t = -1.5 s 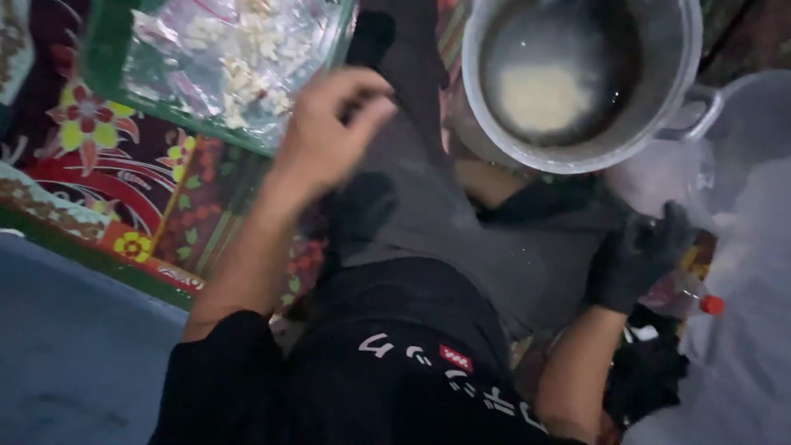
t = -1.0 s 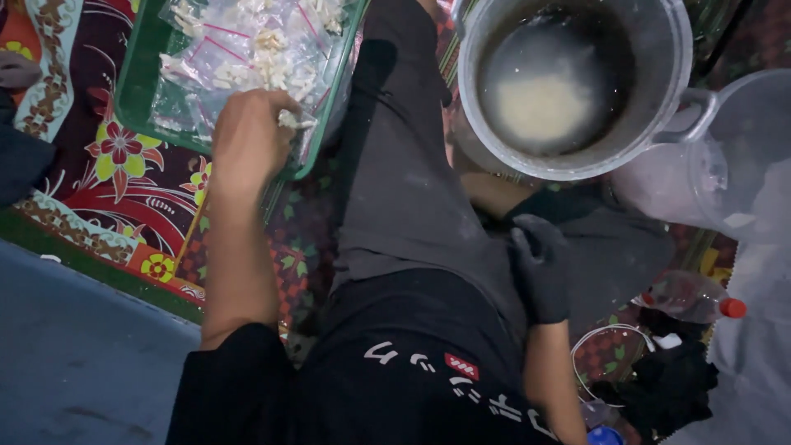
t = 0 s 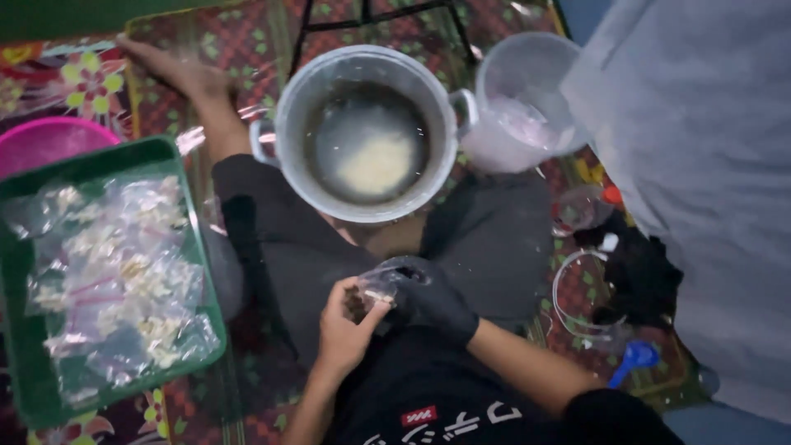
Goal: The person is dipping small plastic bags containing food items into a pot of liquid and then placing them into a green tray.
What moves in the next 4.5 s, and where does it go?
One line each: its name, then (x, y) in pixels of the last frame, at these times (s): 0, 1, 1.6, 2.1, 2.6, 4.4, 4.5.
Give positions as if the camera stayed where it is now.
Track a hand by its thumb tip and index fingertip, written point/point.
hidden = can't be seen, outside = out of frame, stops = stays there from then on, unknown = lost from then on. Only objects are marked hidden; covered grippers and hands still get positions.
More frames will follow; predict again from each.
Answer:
small clear zip bag of food pieces: (377, 292) (354, 309) (359, 310) (364, 307) (374, 309) (378, 156) (396, 167)
left hand: (382, 309)/(366, 284) (352, 324)/(350, 316) (350, 308)/(352, 319) (348, 310)/(346, 308) (361, 319)/(361, 309) unknown
right hand: (398, 281)/(386, 269) (355, 323)/(359, 298) (366, 306)/(368, 296) (376, 313)/(371, 301) (399, 301)/(392, 288) (400, 152)/(392, 142) (394, 156)/(394, 144)

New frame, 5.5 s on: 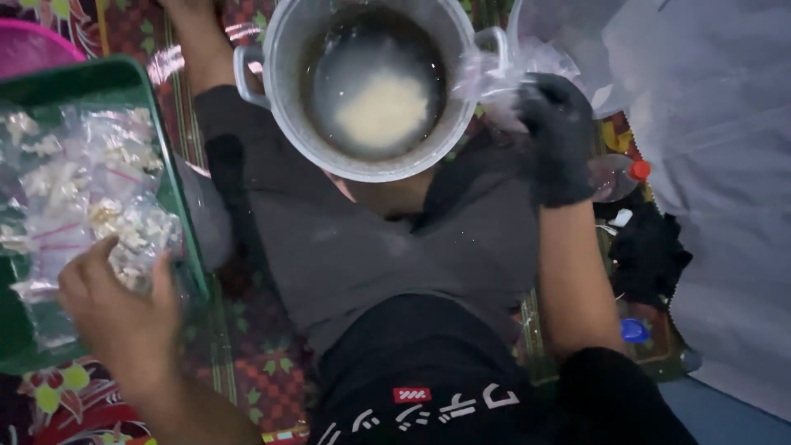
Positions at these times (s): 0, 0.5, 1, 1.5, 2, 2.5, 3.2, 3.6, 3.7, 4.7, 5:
small clear zip bag of food pieces: hidden hidden (54, 309) (370, 237) (380, 244) (391, 254) (390, 253) (392, 254) (392, 254) (395, 244) (388, 243)
left hand: (165, 261)/(115, 242) (154, 290)/(132, 277) (68, 299)/(46, 278) (343, 240)/(337, 216) (374, 251)/(371, 236) (376, 264)/(379, 256) (378, 269)/(380, 262) (379, 270)/(382, 264) (380, 270)/(383, 265) (387, 255)/(383, 263) (377, 253)/(370, 258)
right hand: (532, 101)/(534, 82) (530, 175)/(526, 153) (434, 223)/(418, 206) (393, 253)/(383, 218) (399, 241)/(397, 212) (397, 266)/(389, 233) (396, 268)/(387, 236) (397, 264)/(388, 237) (398, 264)/(388, 238) (390, 248)/(394, 236) (394, 255)/(393, 254)

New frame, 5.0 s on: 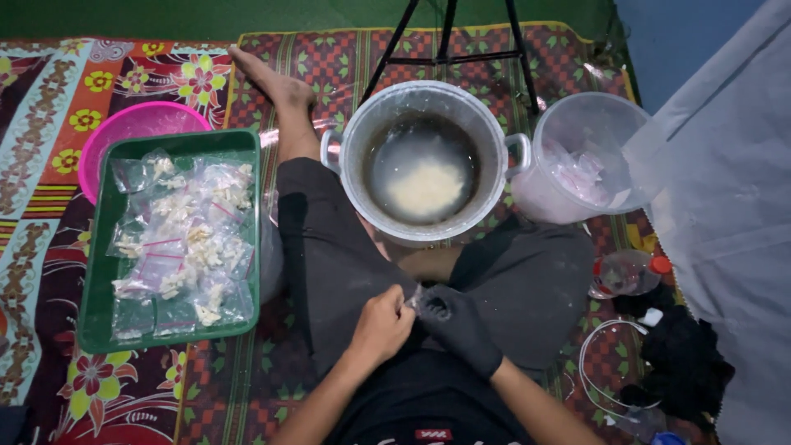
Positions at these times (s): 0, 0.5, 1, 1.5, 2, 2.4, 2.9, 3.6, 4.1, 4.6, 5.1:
small clear zip bag of food pieces: (417, 300) (414, 304) (416, 304) (465, 209) (443, 177) (457, 185) (459, 187) (469, 177) hidden hidden hidden
left hand: (405, 309)/(399, 313) (403, 313)/(403, 306) (397, 307)/(397, 303) (364, 292)/(352, 277) (358, 291)/(347, 279) (357, 289)/(346, 277) (357, 288)/(347, 277) (357, 288)/(346, 277) (343, 292)/(337, 281) (187, 290)/(164, 280) (184, 285)/(175, 280)
right hand: (421, 310)/(420, 310) (424, 320)/(423, 307) (433, 324)/(428, 303) (491, 215)/(503, 206) (462, 174)/(460, 166) (467, 175)/(469, 167) (472, 177)/(464, 166) (490, 174)/(488, 164) (621, 207)/(626, 208) (565, 255)/(561, 245) (517, 271)/(512, 258)

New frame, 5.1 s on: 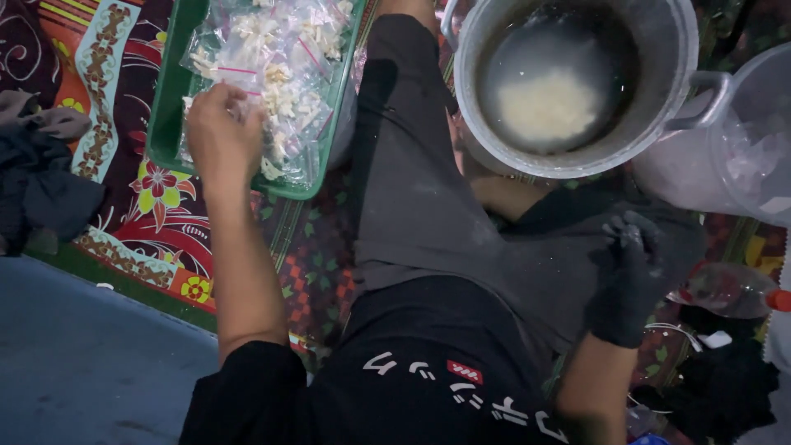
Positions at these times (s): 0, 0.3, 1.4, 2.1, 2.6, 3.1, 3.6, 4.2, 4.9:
small clear zip bag of food pieces: hidden (233, 103) (501, 212) (505, 236) (499, 239) (499, 227) (600, 164) (626, 73) (633, 75)
left hand: (253, 113)/(245, 103) (250, 98)/(247, 94) (481, 227)/(483, 225) (489, 239)/(484, 241) (480, 241)/(482, 235) (485, 226)/(486, 221) (468, 195)/(463, 181) (435, 177)/(430, 166) (436, 178)/(430, 165)
right hand: (625, 238)/(628, 220) (599, 235)/(602, 217) (523, 241)/(537, 216) (507, 242)/(502, 236) (502, 257)/(502, 245) (497, 254)/(504, 228) (629, 182)/(644, 166) (650, 69)/(666, 54) (678, 72)/(691, 52)

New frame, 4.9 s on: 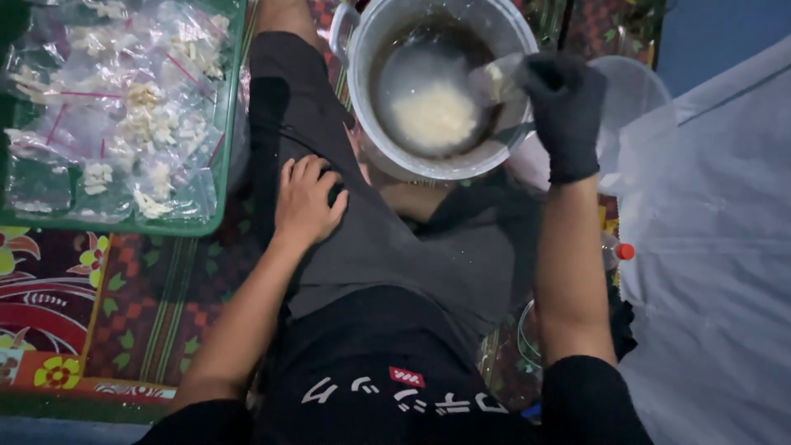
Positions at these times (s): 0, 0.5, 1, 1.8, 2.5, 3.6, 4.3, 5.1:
small clear zip bag of food pieces: (497, 80) (503, 105) (486, 106) (453, 112) (457, 121) (453, 128) stops
left hand: (343, 191)/(334, 179) (346, 194)/(337, 182) (389, 161)/(387, 152) (438, 112)/(430, 105) (443, 112)/(444, 107) (448, 115)/(446, 113) (449, 108)/(448, 103) (441, 116)/(440, 111)
right hand: (529, 76)/(535, 60) (524, 91)/(524, 75) (498, 101)/(502, 81) (469, 117)/(468, 101) (467, 123)/(469, 109) (456, 133)/(463, 122) (463, 127)/(466, 108) (462, 121)/(465, 111)

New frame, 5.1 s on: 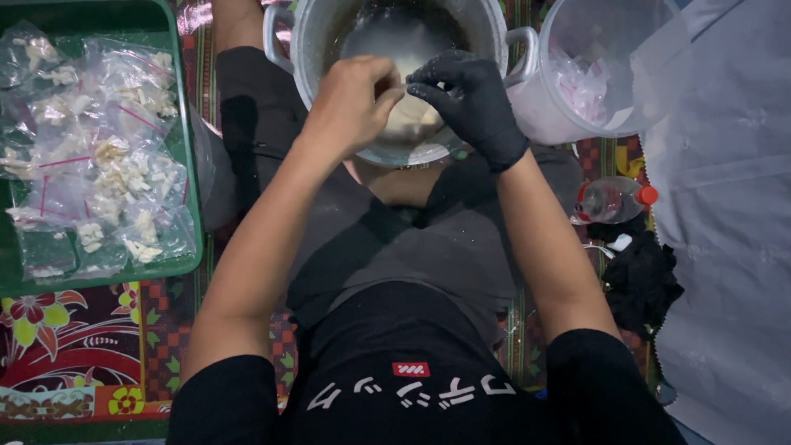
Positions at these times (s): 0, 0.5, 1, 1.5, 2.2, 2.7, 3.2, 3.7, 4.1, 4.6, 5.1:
small clear zip bag of food pieces: hidden hidden hidden hidden (101, 156) (58, 147) (378, 236) (410, 197) (386, 201) (398, 204) (399, 209)
left hand: (393, 94)/(390, 89) (404, 101)/(397, 81) (197, 172)/(167, 140) (131, 202)/(89, 175) (113, 169)/(95, 146) (63, 138)/(58, 147) (377, 215)/(376, 216) (389, 225)/(390, 211) (387, 218)/(391, 218) (399, 232)/(395, 231) (387, 223)/(381, 217)
right hand: (419, 93)/(419, 81) (438, 99)/(435, 76) (617, 112)/(624, 92) (540, 170)/(537, 180) (433, 219)/(428, 187) (414, 233)/(403, 200) (398, 214)/(397, 199) (433, 201)/(428, 189) (423, 214)/(421, 195) (408, 220)/(404, 212) (401, 230)/(400, 220)

